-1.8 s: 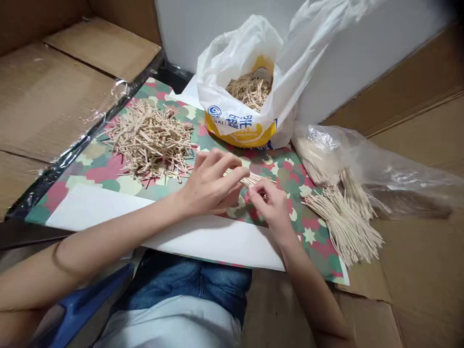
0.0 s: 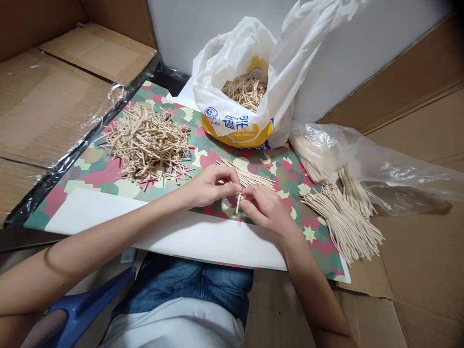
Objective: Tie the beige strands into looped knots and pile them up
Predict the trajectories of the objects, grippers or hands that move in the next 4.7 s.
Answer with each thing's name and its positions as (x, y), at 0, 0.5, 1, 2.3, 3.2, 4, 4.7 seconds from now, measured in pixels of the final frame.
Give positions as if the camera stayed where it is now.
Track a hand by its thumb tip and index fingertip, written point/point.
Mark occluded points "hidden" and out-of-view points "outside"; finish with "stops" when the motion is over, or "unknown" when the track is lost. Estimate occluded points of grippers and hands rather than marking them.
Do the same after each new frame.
beige paper strand: (239, 198) (240, 191) (240, 197) (242, 202) (242, 214) (244, 204) (243, 201)
left hand: (244, 188)/(238, 192) (249, 203)/(249, 194) (244, 210)/(243, 203) (244, 210)/(233, 209) (238, 206)/(232, 218) (236, 202)/(236, 208) (229, 203)/(239, 196)
right hand: (241, 202)/(241, 200) (247, 200)/(248, 209) (246, 204)/(249, 215) (243, 208)/(249, 220) (247, 217)/(263, 230) (244, 210)/(252, 220) (258, 192)/(258, 188)

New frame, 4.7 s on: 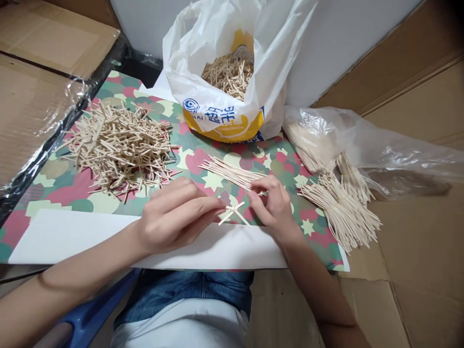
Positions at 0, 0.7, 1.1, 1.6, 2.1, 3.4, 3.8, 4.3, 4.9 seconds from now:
left hand: (218, 212)/(228, 206) outside outside outside outside/(156, 347) (226, 207)/(221, 220) (229, 206)/(235, 203) (230, 210)/(237, 211) (229, 204)/(230, 208)
right hand: (251, 193)/(250, 189) (256, 183)/(254, 179) (266, 177)/(261, 173) (233, 179)/(234, 178) (234, 177)/(237, 181) (246, 213)/(247, 217) (243, 209)/(243, 216) (233, 217)/(231, 221) (229, 213)/(219, 218)

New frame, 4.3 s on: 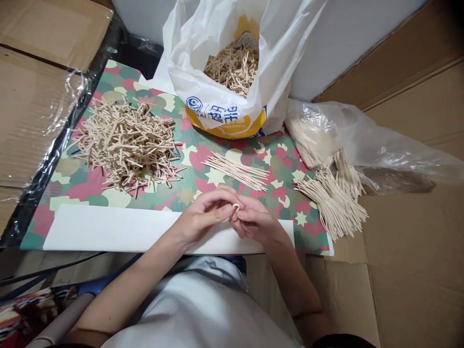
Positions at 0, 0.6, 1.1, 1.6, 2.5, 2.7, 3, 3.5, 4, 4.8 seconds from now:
beige paper strand: (236, 207) (230, 204) (227, 203) (231, 210) (236, 210) (233, 210) (231, 211) (230, 220) (232, 221) (230, 214)
left hand: (234, 209)/(239, 209) (233, 205)/(233, 206) (227, 206)/(225, 208) (224, 207)/(224, 209) (226, 207)/(226, 211) (230, 210)/(229, 214) (229, 213)/(230, 220) (229, 226)/(231, 230) (231, 219)/(232, 221) (228, 221)/(227, 223)
right hand: (235, 214)/(233, 217) (232, 210)/(222, 213) (226, 211)/(222, 219) (251, 216)/(248, 225) (251, 214)/(249, 220) (240, 208)/(236, 216) (236, 206)/(234, 214) (231, 221)/(232, 224) (234, 228)/(234, 236) (237, 216)/(239, 228)

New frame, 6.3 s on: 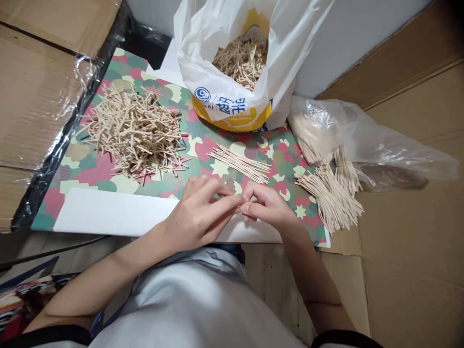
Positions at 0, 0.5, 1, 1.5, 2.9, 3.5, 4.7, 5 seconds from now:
beige paper strand: (241, 204) (238, 203) (241, 202) (240, 191) (235, 197) (232, 193) (238, 195) (240, 193)
left hand: (232, 211)/(243, 202) (232, 203)/(236, 199) (243, 205)/(241, 211) (239, 197)/(235, 199) (237, 198)/(232, 200) (234, 200)/(232, 201) (234, 191)/(234, 190) (231, 202)/(236, 193)
right hand: (239, 207)/(246, 207) (239, 204)/(245, 205) (241, 202)/(245, 204) (244, 197)/(242, 202) (240, 196)/(240, 207) (235, 198)/(239, 206) (239, 198)/(245, 202) (239, 195)/(246, 198)

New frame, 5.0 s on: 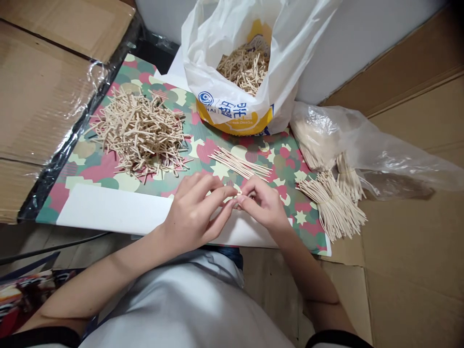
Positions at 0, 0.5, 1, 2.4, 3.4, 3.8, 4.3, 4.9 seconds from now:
beige paper strand: (238, 195) (237, 196) (234, 194) (227, 190) (228, 197) (229, 192) (224, 198) (227, 209)
left hand: (228, 204)/(234, 194) (231, 202)/(236, 195) (230, 196)/(231, 201) (232, 193)/(227, 201) (227, 189)/(224, 194) (226, 181)/(225, 186) (236, 204)/(230, 202) (218, 217)/(218, 194)
right hand: (237, 197)/(244, 201) (239, 199)/(241, 202) (237, 194)/(240, 190) (233, 197)/(234, 204) (234, 200)/(238, 209) (235, 198)/(238, 207) (237, 204)/(238, 214) (231, 213)/(239, 223)

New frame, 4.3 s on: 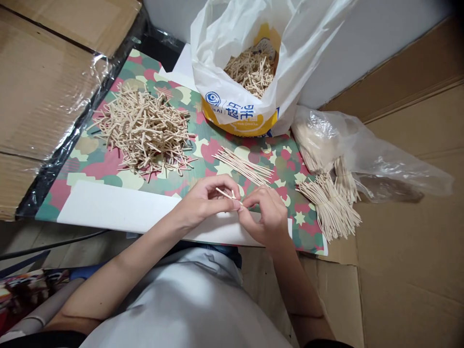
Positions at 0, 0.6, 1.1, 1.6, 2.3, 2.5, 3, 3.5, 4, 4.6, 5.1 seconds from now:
beige paper strand: (232, 198) (234, 209) (236, 210) (235, 222) (237, 248) (237, 249) (236, 230) (235, 227) (221, 165) hidden hidden
left hand: (245, 204)/(238, 202) (227, 216)/(228, 194) (230, 217)/(226, 218) (229, 221)/(227, 228) (225, 242)/(220, 257) (224, 242)/(219, 258) (225, 229)/(228, 234) (221, 225)/(229, 223) (130, 193)/(150, 184) (170, 218)/(180, 227) (205, 215)/(214, 223)
right hand: (244, 204)/(246, 214) (238, 213)/(246, 222) (238, 214)/(243, 220) (240, 225)/(250, 237) (248, 248)/(269, 265) (248, 250)/(269, 265) (243, 234)/(247, 241) (247, 223)/(246, 227) (238, 165)/(233, 173) (259, 169)/(259, 173) (244, 158)/(243, 164)

